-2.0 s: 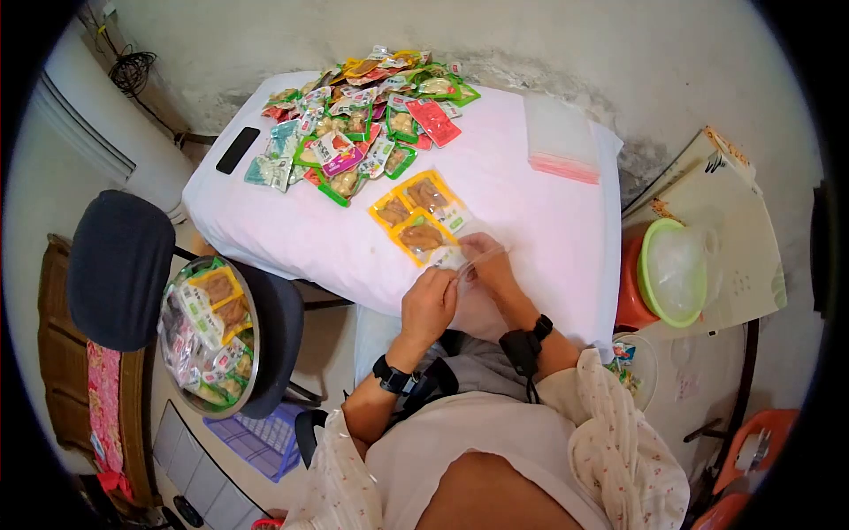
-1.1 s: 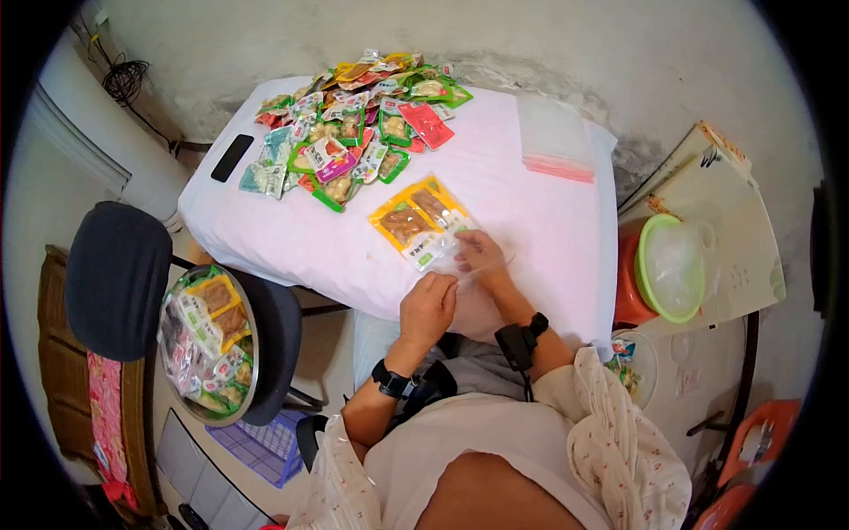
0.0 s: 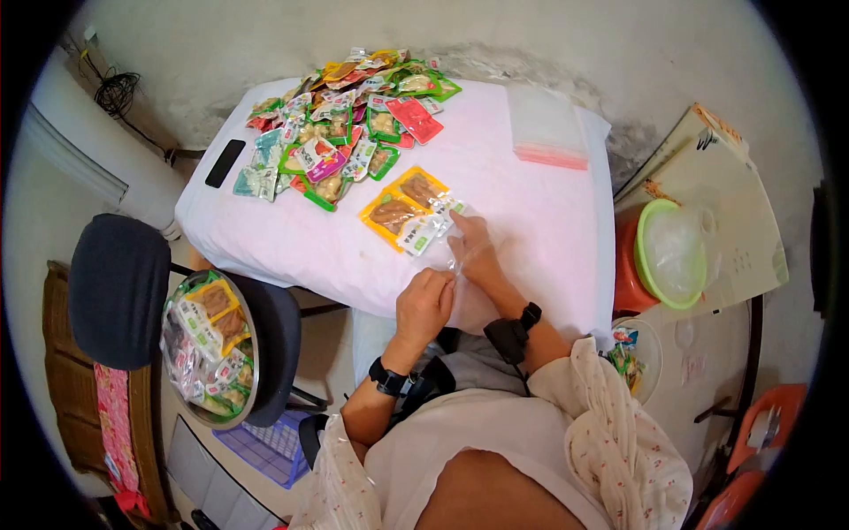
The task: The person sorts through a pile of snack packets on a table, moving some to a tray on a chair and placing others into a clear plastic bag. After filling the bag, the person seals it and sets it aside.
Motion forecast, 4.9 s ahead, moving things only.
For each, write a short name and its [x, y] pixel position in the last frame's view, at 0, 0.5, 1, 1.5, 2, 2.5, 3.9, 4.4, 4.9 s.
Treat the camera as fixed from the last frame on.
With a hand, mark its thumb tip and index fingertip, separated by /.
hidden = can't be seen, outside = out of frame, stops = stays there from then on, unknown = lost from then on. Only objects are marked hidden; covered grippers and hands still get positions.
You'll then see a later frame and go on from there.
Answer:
clear zip bag with yellow snack packets: [424, 223] [424, 225] [427, 227] [444, 235] [466, 160] [484, 232] stops
left hand: [449, 281]/[449, 276] [447, 282]/[446, 277] [435, 300]/[440, 282] [409, 270]/[413, 265] [408, 109]/[414, 110] [436, 251]/[441, 253] [444, 269]/[445, 265] stops
right hand: [453, 233]/[454, 210] [468, 260]/[461, 245] [505, 249]/[494, 238] [516, 249]/[518, 245] [527, 113]/[524, 114] [541, 257]/[539, 257] [459, 269]/[462, 264] stops

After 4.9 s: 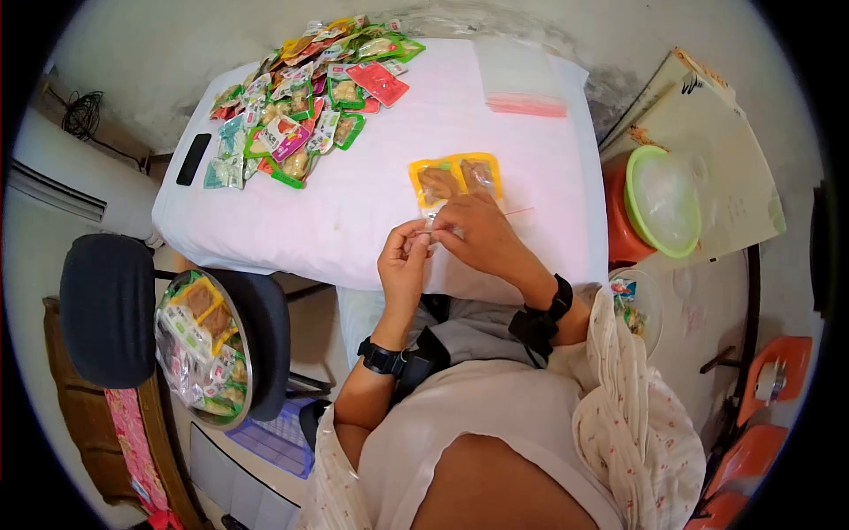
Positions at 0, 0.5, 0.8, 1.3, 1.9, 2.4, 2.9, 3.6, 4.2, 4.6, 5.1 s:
clear zip bag with yellow snack packets: [459, 189] [463, 190] [462, 193] [468, 194] [469, 194] [468, 194] [484, 187] stops
left hand: [422, 231]/[425, 223] [435, 230]/[437, 223] [433, 233]/[437, 228] [423, 231]/[427, 224] [420, 229]/[424, 224] [421, 227]/[424, 223] [492, 214]/[493, 194] [506, 208]/[502, 204] [505, 218]/[500, 215] [506, 218]/[502, 213] [506, 229]/[504, 221]
right hand: [439, 230]/[444, 226] [451, 231]/[455, 227] [472, 228]/[476, 225] [527, 215]/[526, 212] [527, 211]/[527, 211] [527, 207]/[528, 208] [529, 207]/[530, 207] [525, 211]/[526, 207] [517, 218]/[518, 217] [516, 219]/[517, 217] [514, 227]/[514, 223]

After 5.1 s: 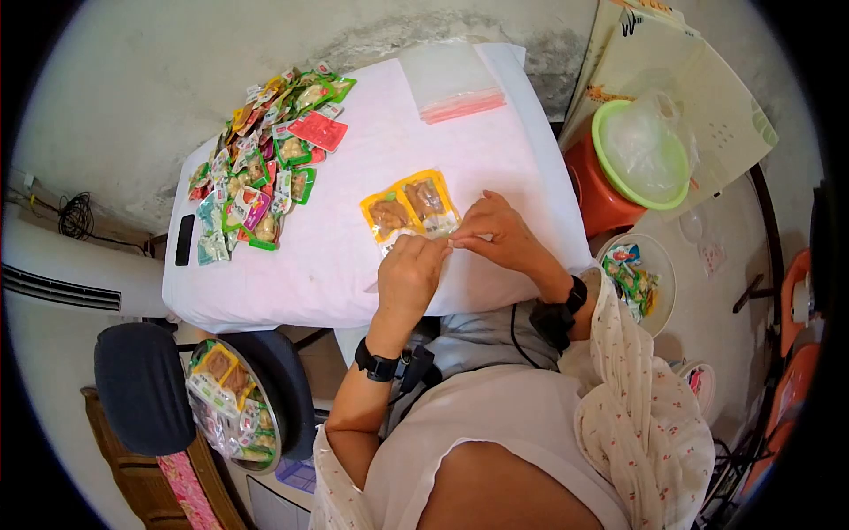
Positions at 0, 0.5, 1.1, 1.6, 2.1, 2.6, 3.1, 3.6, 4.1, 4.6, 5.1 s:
clear zip bag with yellow snack packets: [414, 216] [412, 219] [410, 223] [411, 228] [409, 230] [406, 224] [404, 216] [342, 233] [228, 403] [215, 419] [203, 418]
left hand: [447, 247]/[442, 240] [442, 254]/[435, 249] [431, 267]/[423, 262] [403, 289]/[405, 278] [385, 298]/[385, 291] [368, 281]/[365, 272] [423, 250]/[414, 219] [335, 254]/[335, 235] [227, 434]/[221, 420] [218, 440]/[216, 427] [204, 422]/[187, 426]
right hand: [457, 242]/[457, 238] [459, 249]/[460, 245] [462, 253]/[461, 247] [468, 261]/[468, 257] [475, 264]/[472, 258] [461, 236]/[459, 235] [455, 214]/[451, 211] [420, 199]/[413, 184] [340, 277]/[332, 267] [338, 294]/[330, 289] [351, 288]/[342, 280]

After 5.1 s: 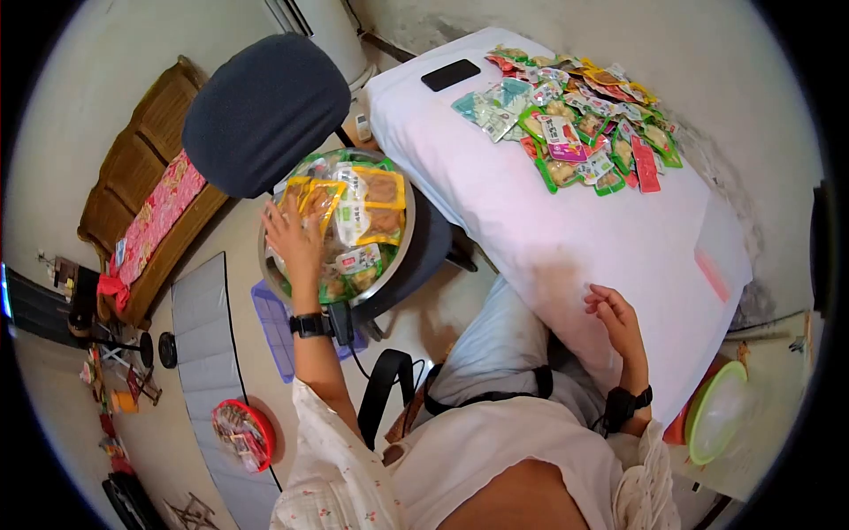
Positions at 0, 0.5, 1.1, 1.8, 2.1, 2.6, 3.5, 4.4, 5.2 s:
yellow snack packet: hidden hidden [636, 95] [636, 95] [636, 95] [636, 95] [671, 158] [647, 220] [647, 220]
yellow snack packet: hidden hidden [607, 76] [607, 76] [607, 76] [607, 76] [607, 76] [605, 69] [624, 228]
left hand: [309, 214]/[284, 196] [331, 214]/[318, 191] [579, 215]/[584, 190] [640, 208]/[647, 195] [642, 198]/[647, 189] [644, 186]/[651, 184] [610, 137]/[631, 150] stops
right hand: [599, 301]/[592, 285] [619, 295]/[616, 282] [645, 297]/[643, 289] [696, 243]/[700, 230] [677, 167]/[679, 157] [697, 96]/[695, 94] [682, 124]/[677, 122] [614, 71]/[612, 69] [605, 77]/[605, 74]

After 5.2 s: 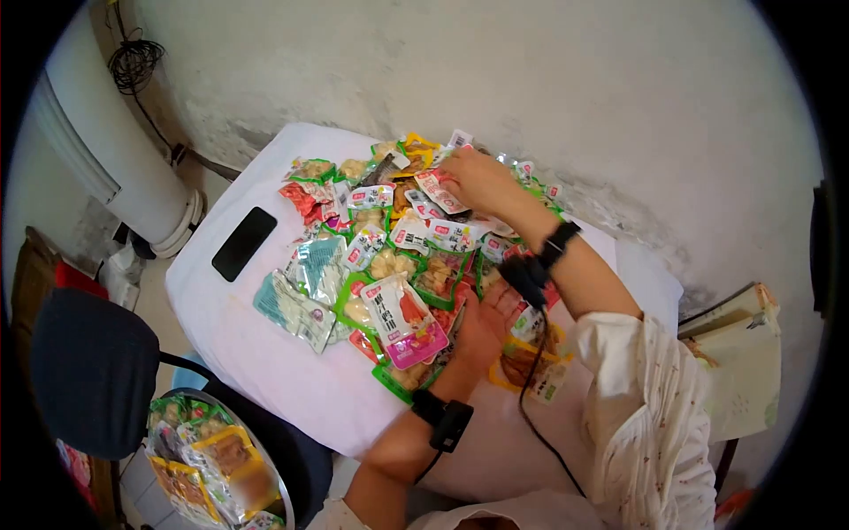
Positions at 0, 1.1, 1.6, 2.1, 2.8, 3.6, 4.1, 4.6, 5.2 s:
yellow snack packet: [405, 196] [405, 196] [393, 211] [458, 201] [541, 356] [529, 357] stops
empty clear zip bag: hidden hidden hidden hidden hidden [652, 309] [656, 312] [662, 317] [673, 375]
left hand: [465, 282]/[505, 273] [464, 282]/[508, 273] [467, 286]/[502, 276] [458, 281]/[502, 271] [545, 364]/[554, 326] [542, 414]/[543, 394] [544, 412]/[543, 393] [540, 411]/[541, 392] [634, 426]/[641, 397]
right hand: [448, 184]/[446, 176] [487, 245]/[483, 238] [402, 197]/[402, 196] [492, 175]/[475, 169] [548, 389]/[573, 353] [657, 343]/[655, 338] [658, 336]/[658, 335] [664, 331]/[664, 331] [664, 396]/[663, 390]

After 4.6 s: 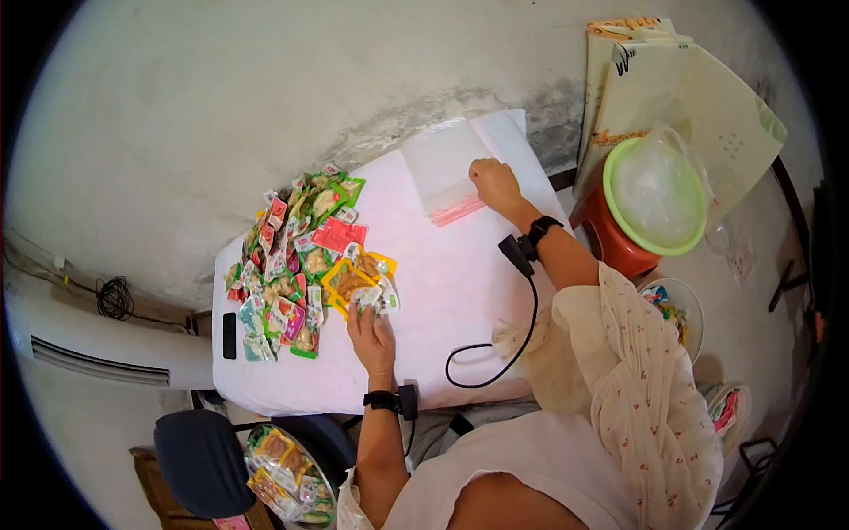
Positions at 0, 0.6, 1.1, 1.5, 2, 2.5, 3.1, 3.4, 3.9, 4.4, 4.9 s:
yellow snack packet: [353, 288] [353, 288] [353, 288] [353, 288] [353, 288] [353, 288] [353, 288] [352, 283] [382, 348] [449, 371] [470, 381]
empty clear zip bag: [447, 170] [403, 232] [406, 281] [433, 307] [417, 302] [408, 302] [431, 326] stops
left hand: [378, 318]/[368, 305] [430, 291]/[394, 268] [407, 304]/[417, 283] [432, 311]/[439, 292] [438, 318]/[442, 297] [470, 322]/[455, 294] [355, 309]/[346, 312] [359, 298]/[357, 308] [371, 366]/[368, 368] [431, 386]/[430, 388] [447, 392]/[449, 394]
right hand: [471, 174]/[473, 174] [448, 244]/[446, 240] [557, 220]/[553, 209] [671, 110]/[672, 98] [474, 291]/[468, 272] [464, 283]/[452, 266] [489, 294]/[484, 279] [491, 301]/[485, 286] [487, 317]/[484, 311] [478, 333]/[473, 322] [490, 331]/[486, 319]

